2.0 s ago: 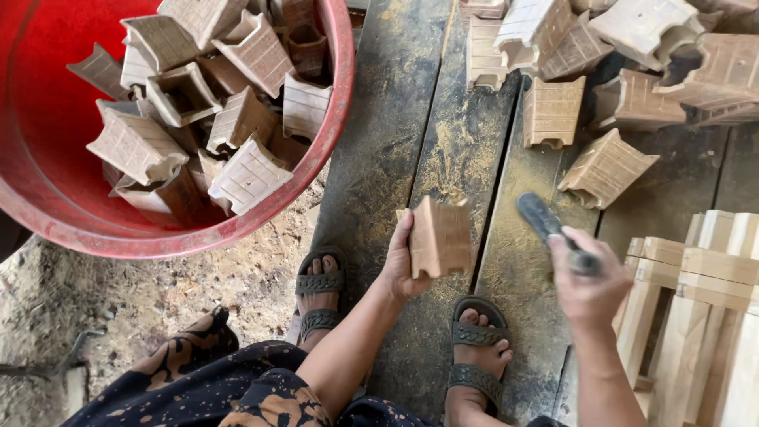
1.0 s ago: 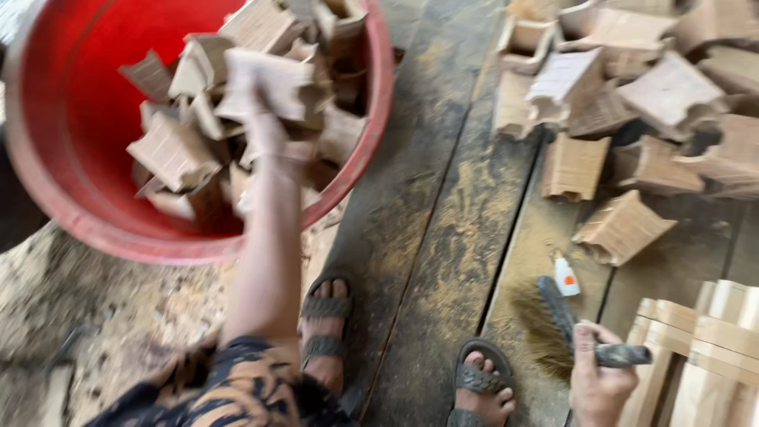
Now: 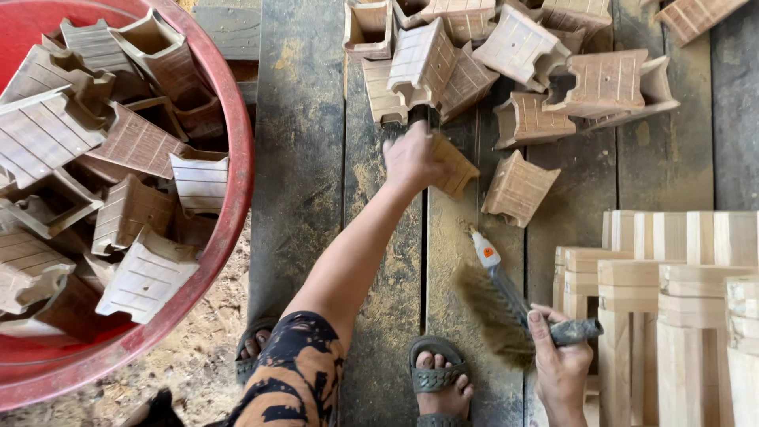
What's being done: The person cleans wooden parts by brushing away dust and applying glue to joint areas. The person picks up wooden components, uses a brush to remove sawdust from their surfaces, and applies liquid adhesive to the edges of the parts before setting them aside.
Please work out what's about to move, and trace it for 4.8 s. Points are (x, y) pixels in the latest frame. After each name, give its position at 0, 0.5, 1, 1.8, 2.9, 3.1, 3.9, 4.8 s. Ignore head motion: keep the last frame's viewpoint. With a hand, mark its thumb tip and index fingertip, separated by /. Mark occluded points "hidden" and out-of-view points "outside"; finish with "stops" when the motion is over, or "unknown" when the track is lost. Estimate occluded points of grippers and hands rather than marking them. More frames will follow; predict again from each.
hand brush with blue-grey handle and tan bristles: (512, 311) (489, 301) (463, 276) (450, 260) (428, 280) (457, 276) (469, 280) (479, 272)
grooved tapered wooden holder: (449, 164) (415, 205) (369, 236) (370, 241) (376, 241) (369, 240) (351, 238) (386, 242)
left hand: (447, 167)/(427, 131) (405, 218)/(391, 195) (345, 249)/(326, 227) (377, 272)/(330, 236) (351, 245)/(361, 242) (339, 243)/(352, 239) (343, 239)/(346, 232) (359, 245)/(369, 236)
right hand: (533, 319)/(533, 311) (508, 305)/(507, 298) (465, 279)/(475, 273) (458, 267)/(464, 262) (449, 292)/(456, 280) (461, 294)/(469, 288) (483, 286)/(491, 277) (484, 283)/(492, 271)

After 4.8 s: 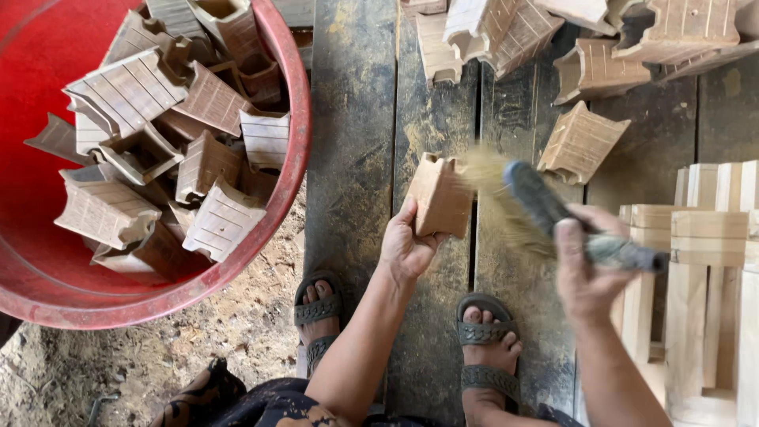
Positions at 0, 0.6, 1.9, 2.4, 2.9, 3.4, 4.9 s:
hand brush with blue-grey handle and tan bristles: (543, 213) (508, 211) (554, 213) (517, 211) (526, 217) (500, 226) (601, 184)
grooved tapered wooden holder: (440, 196) (427, 185) (450, 238) (471, 220) (429, 211) (425, 212) (446, 207)
left hand: (414, 197)/(422, 191) (410, 192)/(432, 203) (436, 260)/(437, 250) (453, 247)/(451, 229) (415, 206)/(417, 173) (400, 201)/(407, 170) (456, 234)/(422, 178)
right hand: (549, 223)/(558, 213) (526, 218)/(537, 215) (569, 210)/(573, 208) (525, 219)/(525, 210) (537, 232)/(544, 214) (538, 230)/(533, 213) (630, 196)/(636, 188)

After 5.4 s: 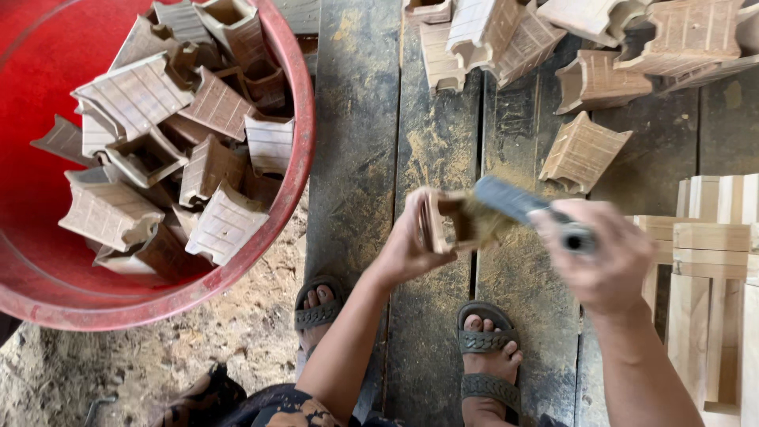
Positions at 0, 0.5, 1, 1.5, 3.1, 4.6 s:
hand brush with blue-grey handle and tan bristles: (522, 211) (507, 226) (525, 222) (546, 238) (522, 222) (526, 221)
grooved tapered wooden holder: (455, 221) (452, 217) (457, 212) (446, 208) (421, 212) (433, 207)
left hand: (457, 255)/(446, 198) (447, 261)/(452, 188) (451, 226)/(450, 196) (456, 240)/(429, 184) (424, 244)/(416, 190) (411, 188)/(418, 181)
right hand: (539, 213)/(554, 208) (527, 238)/(536, 229) (548, 233)/(560, 228) (579, 237)/(576, 246) (540, 223)/(541, 225) (564, 232)/(559, 217)

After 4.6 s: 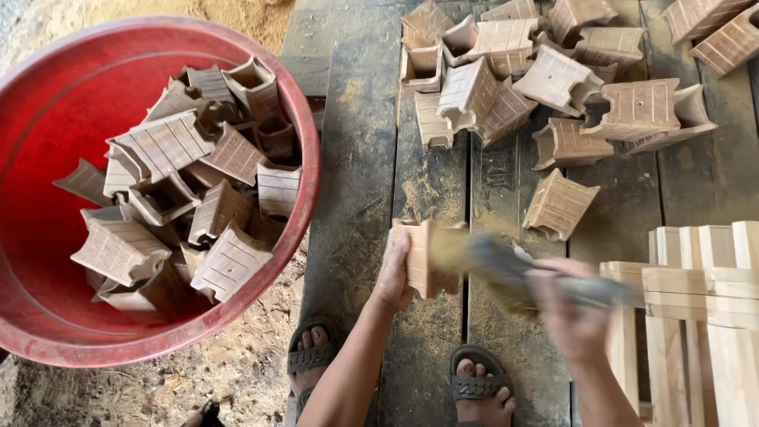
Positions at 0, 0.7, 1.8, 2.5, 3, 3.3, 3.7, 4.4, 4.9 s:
hand brush with blue-grey handle and tan bristles: (510, 270) (559, 281) (590, 201) (474, 252) (478, 235) (482, 264) (489, 243) (477, 240) (462, 241)
grooved tapered wooden holder: (427, 256) (422, 237) (403, 239) (393, 218) (393, 215) (377, 218) (387, 221) (391, 245) (388, 241)
left hand: (407, 238)/(413, 232) (377, 218)/(430, 208) (335, 198)/(432, 211) (379, 212)/(374, 216) (384, 227)/(375, 228) (364, 220)/(381, 210) (368, 229)/(359, 215) (394, 282)/(372, 214) (355, 226)/(404, 224)
right hand: (543, 281)/(538, 267) (588, 287)/(589, 280) (668, 246)/(725, 256) (500, 259)/(503, 256) (508, 246)/(506, 244) (524, 268)/(525, 269) (518, 255)/(516, 257) (508, 241)/(512, 235) (490, 248)/(490, 243)

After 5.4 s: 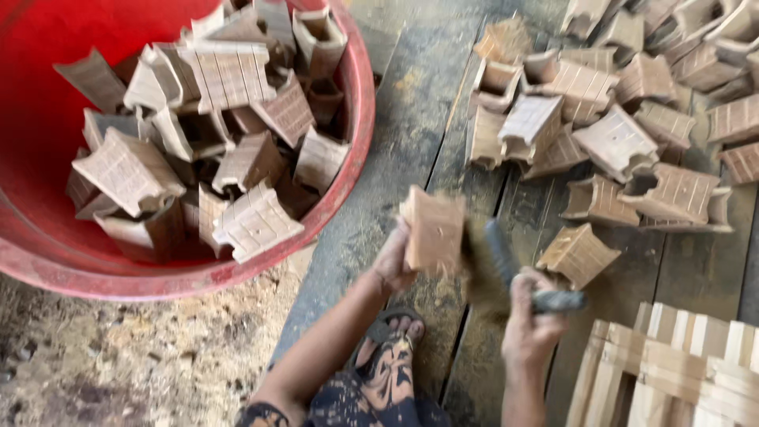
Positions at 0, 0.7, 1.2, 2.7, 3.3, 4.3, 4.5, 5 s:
hand brush with blue-grey handle and tan bristles: (500, 267) (521, 266) (490, 272) (568, 244) (513, 261) (558, 271) (556, 265) (522, 285)
grooved tapered wooden holder: (433, 230) (429, 236) (439, 241) (445, 236) (420, 228) (184, 155) (103, 131) (103, 131)
grooved tapered wooden holder: (578, 254) (578, 254) (578, 254) (578, 254) (578, 254) (576, 238) (571, 238) (526, 242)
left hand: (406, 207)/(443, 208) (408, 218)/(435, 214) (425, 224)/(409, 196) (441, 262)/(432, 206) (391, 219)/(424, 210) (80, 170)/(90, 190) (205, 162)/(124, 150) (419, 219)/(415, 189)
right hand: (523, 280)/(524, 272) (554, 285)/(554, 280) (504, 292)/(506, 277) (583, 247)/(582, 249) (535, 270)/(537, 270) (572, 250)/(597, 232) (562, 244)/(584, 242) (551, 260)/(539, 258)

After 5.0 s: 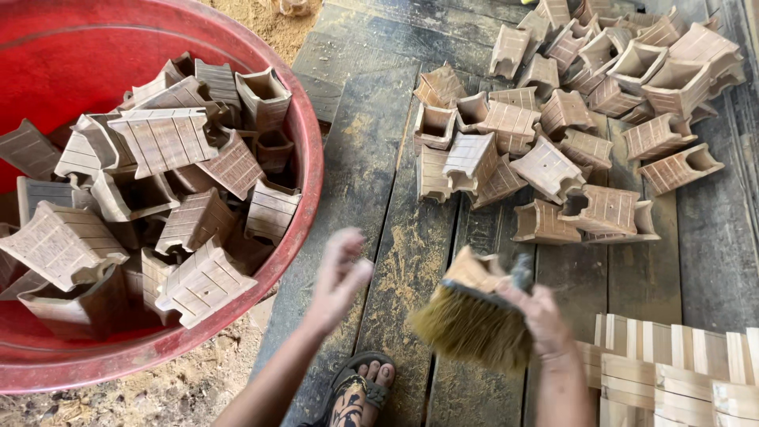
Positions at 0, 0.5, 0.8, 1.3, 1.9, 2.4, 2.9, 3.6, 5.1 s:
hand brush with blue-grey handle and tan bristles: (478, 314) (516, 247) (469, 279) (438, 280) (463, 299) (412, 285) (442, 300) (413, 293) (447, 280)
grooved tapered wooden holder: (477, 272) (378, 289) (369, 280) (362, 270) (343, 268) (361, 276) (360, 278) (359, 268) (369, 253)
left hand: (368, 264)/(363, 233) (355, 275)/(387, 288) (353, 267)/(371, 274) (383, 293)/(344, 244) (363, 286)/(317, 259) (378, 310)/(351, 272) (366, 309)/(347, 259) (326, 266)/(339, 280) (340, 258)/(349, 260)
right hand: (500, 287)/(491, 285) (544, 284)/(539, 271) (459, 289)/(467, 287) (448, 291)/(459, 293) (478, 301)/(486, 301) (425, 297)/(430, 290) (451, 306)/(458, 311) (423, 293)/(431, 298) (451, 293)/(460, 293)

